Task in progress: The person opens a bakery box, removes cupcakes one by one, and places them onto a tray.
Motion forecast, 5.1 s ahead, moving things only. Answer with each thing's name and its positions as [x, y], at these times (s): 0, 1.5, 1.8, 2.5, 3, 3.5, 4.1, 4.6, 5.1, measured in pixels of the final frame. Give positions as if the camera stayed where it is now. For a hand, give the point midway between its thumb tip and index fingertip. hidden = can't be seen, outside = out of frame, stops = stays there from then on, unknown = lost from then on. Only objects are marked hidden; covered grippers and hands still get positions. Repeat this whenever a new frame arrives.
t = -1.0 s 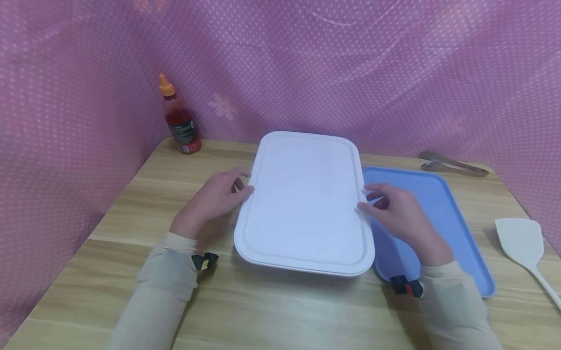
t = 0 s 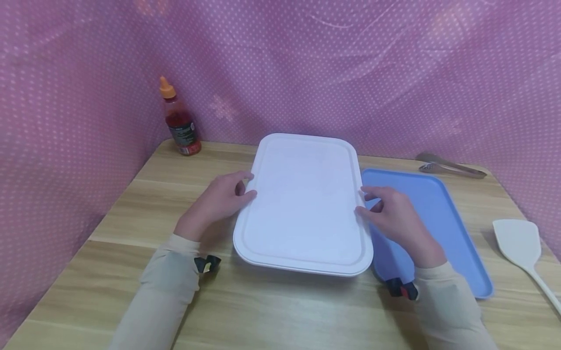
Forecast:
white plastic box lid: [305, 199] [307, 200] [303, 197] [262, 190] [224, 193] [196, 194] [175, 202] [169, 205] [165, 212]
left hand: [252, 184] [251, 184] [246, 180] [201, 176] [161, 182] [133, 190] [113, 196] [107, 199] [104, 205]
right hand: [355, 200] [359, 198] [358, 196] [320, 189] [282, 189] [251, 188] [224, 202] [215, 210] [210, 215]

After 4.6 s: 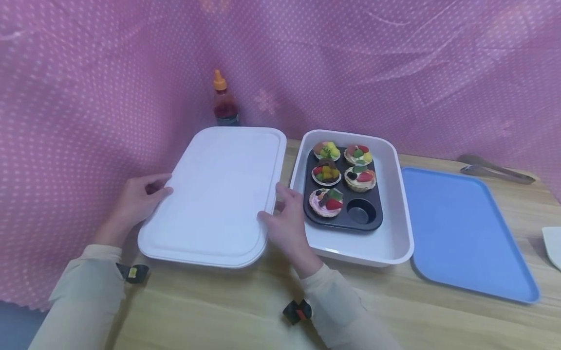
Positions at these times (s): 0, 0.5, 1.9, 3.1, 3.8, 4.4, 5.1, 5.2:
white plastic box lid: [223, 191] [218, 196] [227, 202] stops
left hand: [167, 182] [164, 187] [177, 195] [203, 178] [270, 170] [292, 170] [293, 177] [292, 178]
right hand: [265, 197] [260, 202] [261, 210] [249, 205] [315, 193] [353, 191] [353, 173] [352, 168]

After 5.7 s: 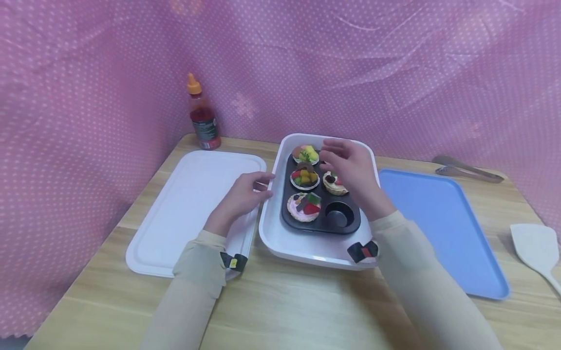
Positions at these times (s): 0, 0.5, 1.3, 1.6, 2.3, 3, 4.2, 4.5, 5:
right hand: [318, 148] [310, 144] [302, 145] [303, 146] [301, 152] stops

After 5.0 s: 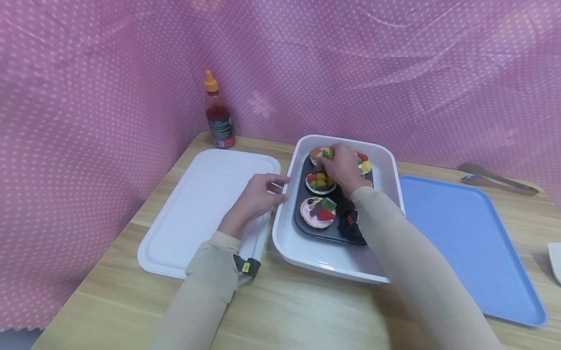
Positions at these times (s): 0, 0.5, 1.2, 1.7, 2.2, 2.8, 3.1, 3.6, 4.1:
cupcake with kiwi and yellow fruit: [323, 156] [323, 155] [324, 155] [325, 153] [325, 150] [327, 148] [336, 145] [353, 146] [361, 151]
right hand: [317, 157] [318, 156] [318, 156] [319, 152] [318, 150] [323, 145] [332, 141] [350, 142] [358, 147]

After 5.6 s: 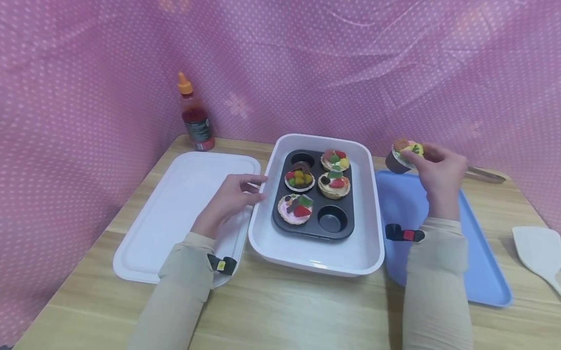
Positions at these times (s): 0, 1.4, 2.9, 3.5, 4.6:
cupcake with kiwi and yellow fruit: [405, 155] [398, 176] stops
right hand: [407, 147] [400, 170] [409, 151] [376, 137] [327, 143]

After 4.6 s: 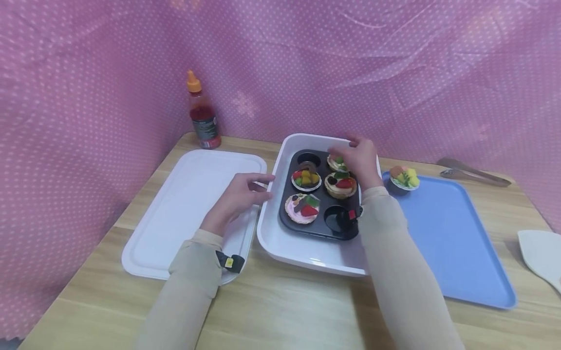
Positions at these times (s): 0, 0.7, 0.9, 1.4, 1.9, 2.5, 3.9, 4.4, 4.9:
right hand: [334, 143] [337, 152] [337, 154] stops

